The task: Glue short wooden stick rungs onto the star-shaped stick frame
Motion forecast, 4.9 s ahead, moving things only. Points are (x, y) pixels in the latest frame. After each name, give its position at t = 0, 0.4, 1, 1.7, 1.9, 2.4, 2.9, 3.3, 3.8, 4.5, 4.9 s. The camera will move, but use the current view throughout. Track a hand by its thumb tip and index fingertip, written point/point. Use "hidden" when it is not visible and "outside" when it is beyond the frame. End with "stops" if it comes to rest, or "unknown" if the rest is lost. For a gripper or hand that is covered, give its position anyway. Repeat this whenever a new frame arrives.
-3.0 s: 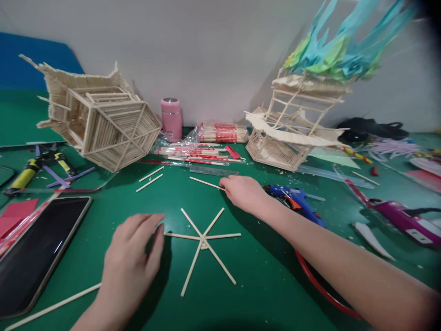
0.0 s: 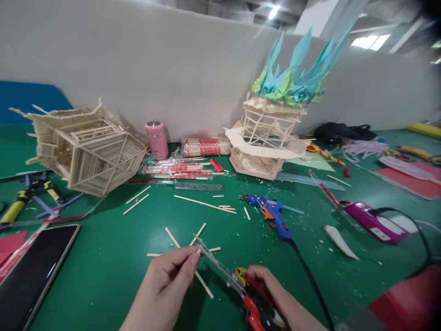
red and yellow handled scissors: (243, 292) (244, 291) (275, 279) (264, 250) stops
long wooden stick: (196, 254) (207, 254) (191, 273) (115, 301) (125, 297) (120, 294) (122, 296) (123, 296) (124, 294) (124, 289) (125, 287)
left hand: (204, 252)/(207, 274) (212, 255)/(216, 275) (228, 256)/(229, 281) (167, 285)/(176, 268) (172, 285)/(178, 271) (170, 276)/(176, 268) (170, 279)/(175, 265) (170, 279)/(176, 266) (170, 279)/(176, 268) (171, 273)/(178, 263) (173, 272)/(179, 263)
right hand: (246, 276)/(242, 282) (246, 293)/(242, 284) (279, 289)/(276, 263) (262, 253)/(265, 238) (222, 269)/(214, 259) (192, 268)/(187, 265) (198, 268)/(194, 274) stops

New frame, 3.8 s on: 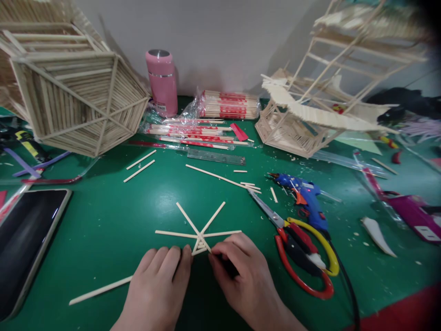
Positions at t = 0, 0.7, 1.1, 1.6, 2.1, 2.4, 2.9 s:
long wooden stick: (129, 279) (129, 273) (130, 271) (128, 267) stops
left hand: (183, 263)/(189, 249) (185, 256)/(192, 244) stops

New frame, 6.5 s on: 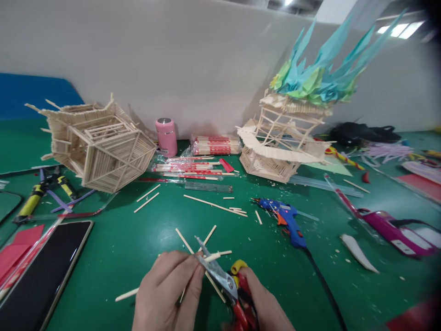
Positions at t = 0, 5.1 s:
long wooden stick: (165, 279) (174, 295)
left hand: (197, 267)/(207, 266) (206, 276)/(213, 295)

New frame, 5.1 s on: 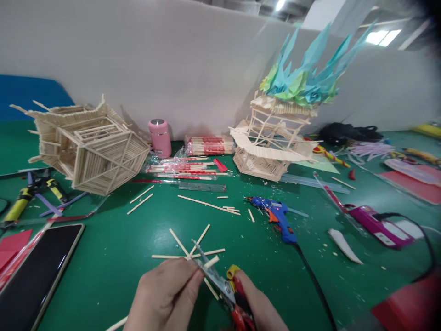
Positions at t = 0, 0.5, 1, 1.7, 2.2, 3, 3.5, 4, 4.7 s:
red and yellow handled scissors: hidden (231, 291) (231, 297) (270, 261) (274, 258) stops
long wooden stick: (165, 292) (166, 290) (177, 280) (160, 255) (145, 300) hidden hidden hidden (120, 247)
left hand: (197, 273)/(204, 291) (203, 267)/(208, 283) (206, 267)/(207, 293) (175, 251)/(176, 252) (198, 283)/(206, 287) unknown

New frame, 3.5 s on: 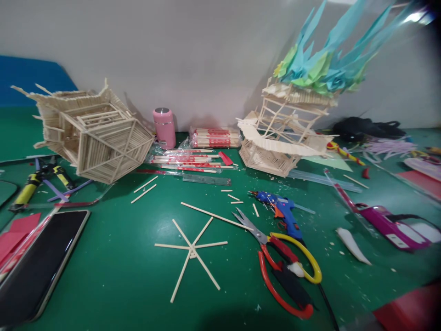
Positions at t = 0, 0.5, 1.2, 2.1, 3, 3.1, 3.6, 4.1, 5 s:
long wooden stick: hidden hidden (123, 234) (132, 229) stops
short wooden stick rung: hidden hidden (213, 252) (193, 259) stops

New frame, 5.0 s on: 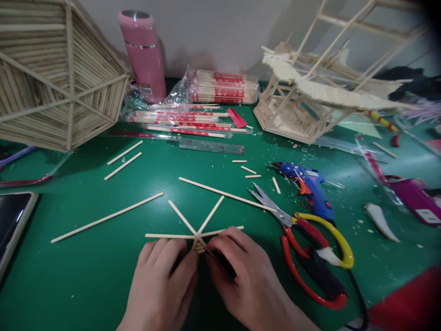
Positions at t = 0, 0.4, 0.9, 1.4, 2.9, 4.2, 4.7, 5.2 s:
blue hot glue gun: (307, 181) (307, 181) (307, 181) (307, 181) (307, 181) (383, 173) (279, 256) (266, 261)
short wooden stick rung: (201, 251) (201, 251) (199, 252) (199, 253) (202, 254) (207, 286) (204, 292) hidden
left hand: (188, 258)/(199, 255) (191, 256)/(200, 253) (190, 255)/(196, 252) (189, 254)/(193, 259) (192, 255)/(199, 259) (198, 286)/(208, 291) (202, 292)/(203, 300) (202, 297)/(205, 296)
right hand: (215, 253)/(209, 261) (215, 253)/(209, 261) (214, 252)/(207, 260) (214, 252)/(207, 260) (242, 262)/(231, 253) (382, 204)/(379, 207) (290, 294)/(269, 259) (277, 298)/(267, 274)

